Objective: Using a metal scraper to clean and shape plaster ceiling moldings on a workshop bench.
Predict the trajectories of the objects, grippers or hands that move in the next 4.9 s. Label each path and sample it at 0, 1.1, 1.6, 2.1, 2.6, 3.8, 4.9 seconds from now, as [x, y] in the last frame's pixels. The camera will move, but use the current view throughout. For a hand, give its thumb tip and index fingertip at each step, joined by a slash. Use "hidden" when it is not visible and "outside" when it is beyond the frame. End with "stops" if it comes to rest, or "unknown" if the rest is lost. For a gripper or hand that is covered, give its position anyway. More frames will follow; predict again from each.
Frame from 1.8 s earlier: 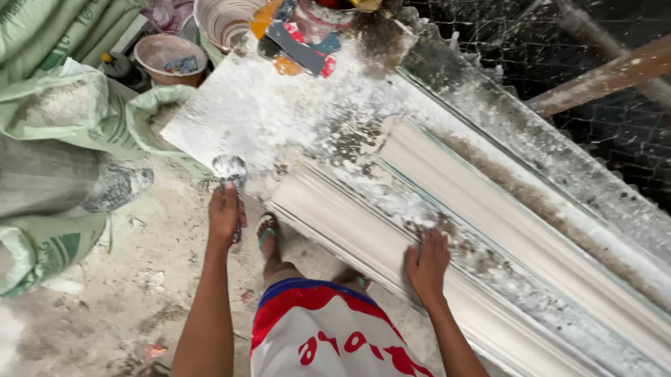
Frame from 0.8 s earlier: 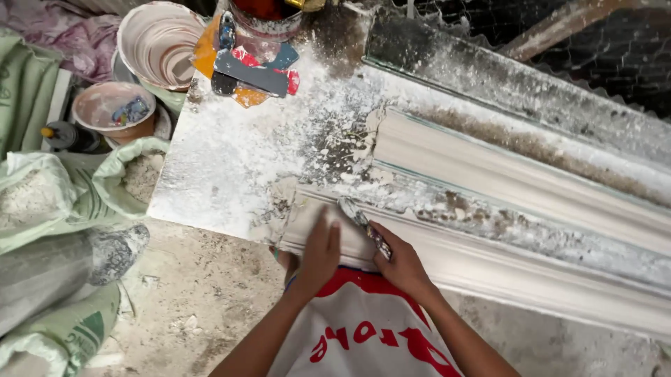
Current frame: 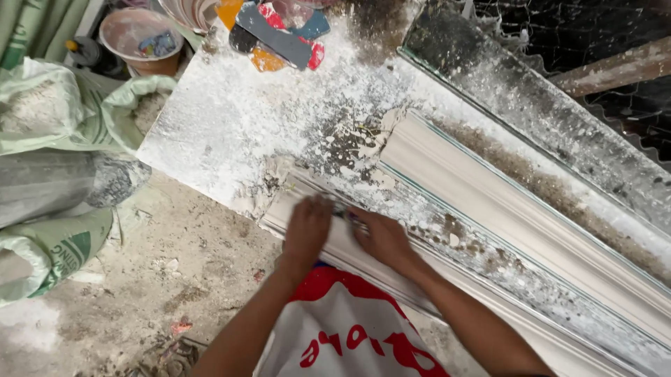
metal scraper: [344, 213] [310, 180] [302, 187] [332, 188] [374, 204] [608, 348] outside
left hand: [318, 220]/[326, 199] [284, 182]/[285, 169] [274, 182]/[290, 174] [311, 173]/[326, 173] [352, 185]/[370, 189] [599, 345]/[599, 335] outside
right hand: [354, 229]/[350, 207] [300, 211]/[319, 185] [399, 271]/[432, 256] [402, 271]/[457, 287] [397, 258]/[447, 273] [557, 366]/[575, 362] outside

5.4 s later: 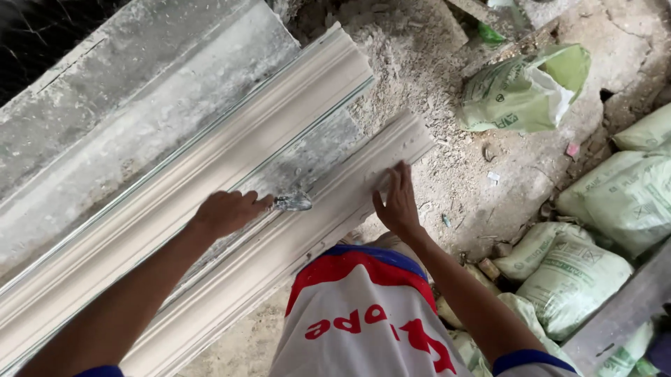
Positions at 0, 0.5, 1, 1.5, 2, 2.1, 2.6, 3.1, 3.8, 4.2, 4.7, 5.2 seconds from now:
metal scraper: [280, 203] [324, 173] [366, 150] [397, 124] [427, 105] [444, 134] [508, 172] [492, 163] [479, 136] [462, 149] [490, 111] [494, 108]
left hand: [249, 209]/[270, 196] [300, 186]/[308, 172] [342, 162]/[354, 147] [376, 133]/[379, 126] [422, 122]/[408, 115] [453, 137]/[446, 139] [392, 164]/[383, 162] [395, 167]/[383, 162] [396, 168]/[385, 160] [395, 170]/[379, 158] [395, 170]/[382, 157] [391, 164]/[376, 153]
right hand: [375, 193]/[390, 167] [407, 163]/[435, 128] [414, 165]/[438, 132] [421, 161]/[436, 131] [454, 159]/[454, 145] [473, 157]/[463, 144] [514, 181]/[504, 169] [497, 169]/[488, 158] [485, 145]/[476, 136] [486, 156]/[475, 144] [502, 122]/[488, 111] [496, 116]/[486, 104]

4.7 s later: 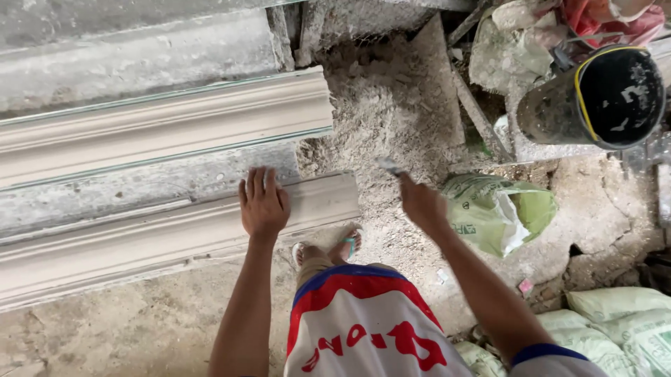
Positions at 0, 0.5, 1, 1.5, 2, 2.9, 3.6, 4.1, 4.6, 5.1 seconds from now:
metal scraper: [396, 171] [401, 170] [377, 162] [365, 133] [349, 110] [345, 83] [358, 98] [304, 148] [52, 353] outside
left hand: [277, 187]/[271, 169] [278, 180]/[270, 163] [253, 102]/[235, 88] [254, 103]/[237, 86] [254, 104]/[239, 85] [255, 106]/[240, 86] [253, 107]/[235, 87] [252, 144]/[247, 135] [63, 364]/[86, 349] outside
right hand: [401, 185]/[397, 170] [397, 177]/[398, 163] [372, 160]/[372, 150] [368, 138]/[368, 132] [360, 123]/[360, 117] [351, 96]/[354, 89] [355, 112]/[348, 120] [305, 163]/[307, 177] [101, 345]/[122, 343] [34, 374]/[47, 366]

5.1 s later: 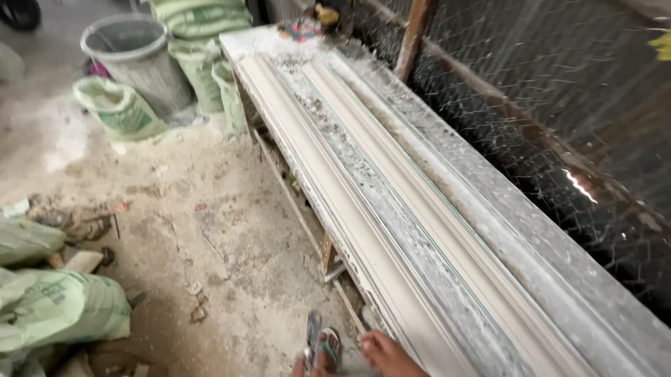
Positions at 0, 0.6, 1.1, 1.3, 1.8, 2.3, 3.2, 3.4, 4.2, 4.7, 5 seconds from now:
metal scraper: [311, 345] [259, 144] [269, 64] [259, 49] [254, 35] [257, 48] [282, 77] [295, 108] [347, 212] [401, 365] outside
left hand: [313, 349]/[308, 337] [260, 153]/[254, 141] [279, 74]/[270, 66] [260, 61]/[258, 50] [253, 49]/[254, 40] [257, 56]/[254, 49] [270, 72]/[275, 78] [282, 104]/[289, 110] [333, 206]/[335, 215] [386, 357]/[390, 364] outside
right hand: [366, 344]/[363, 344] [308, 152]/[311, 140] [283, 85]/[288, 77] [280, 82]/[285, 75] [280, 81]/[285, 75] [278, 81]/[282, 75] [312, 166]/[329, 175] [309, 176]/[327, 188] [291, 249]/[301, 257] outside outside

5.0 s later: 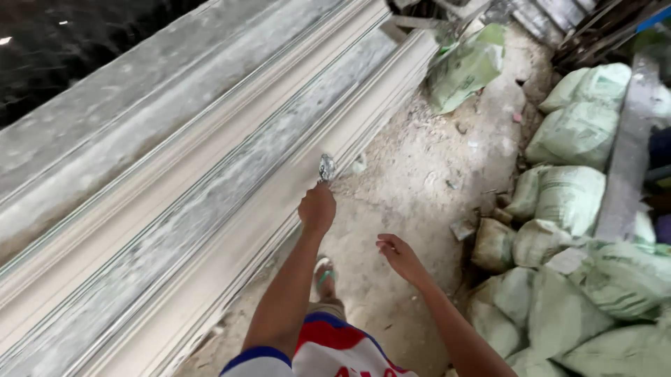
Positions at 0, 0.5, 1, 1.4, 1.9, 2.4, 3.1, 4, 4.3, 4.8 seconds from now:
metal scraper: [325, 176] [384, 101] [409, 77] [431, 63] [446, 59] [468, 36] [425, 93] [405, 108] [432, 79] [456, 68]
long white plaster molding: [252, 225] [252, 225] [252, 225] [252, 225] [252, 225] [252, 225] [343, 144] [308, 186] stops
left hand: [325, 184]/[325, 186] [384, 109]/[383, 109] [415, 91]/[413, 87] [433, 75]/[432, 72] [454, 73]/[450, 69] [467, 50]/[468, 45] [425, 107]/[423, 93] [406, 121]/[407, 110] [427, 95]/[429, 84] [450, 80]/[450, 72]
right hand: [381, 244]/[378, 237] [444, 135]/[437, 135] [457, 75]/[449, 75] [449, 58]/[438, 69] [467, 41]/[454, 53] [478, 58]/[468, 67] [443, 38]/[441, 47] [457, 25]/[452, 36] [456, 66]/[445, 83] [462, 73]/[448, 86]

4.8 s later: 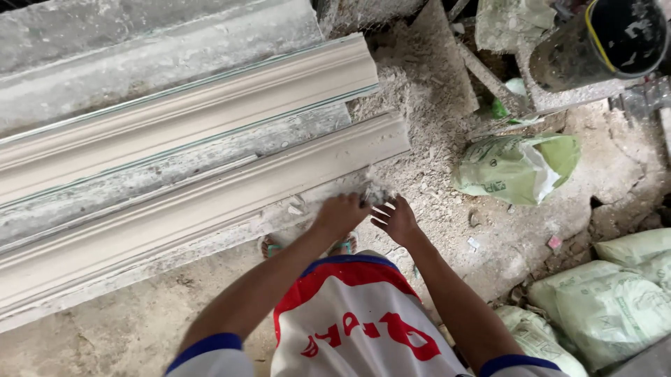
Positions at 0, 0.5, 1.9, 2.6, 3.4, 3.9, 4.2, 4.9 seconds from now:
metal scraper: [368, 198] [347, 192] [254, 293] outside outside outside outside outside
left hand: [350, 209]/[357, 198] [342, 194]/[342, 191] [261, 300]/[252, 292] outside outside outside outside outside
right hand: [397, 193]/[381, 195] [416, 186]/[407, 184] [390, 179]/[398, 175] [351, 233]/[378, 219] outside outside outside outside

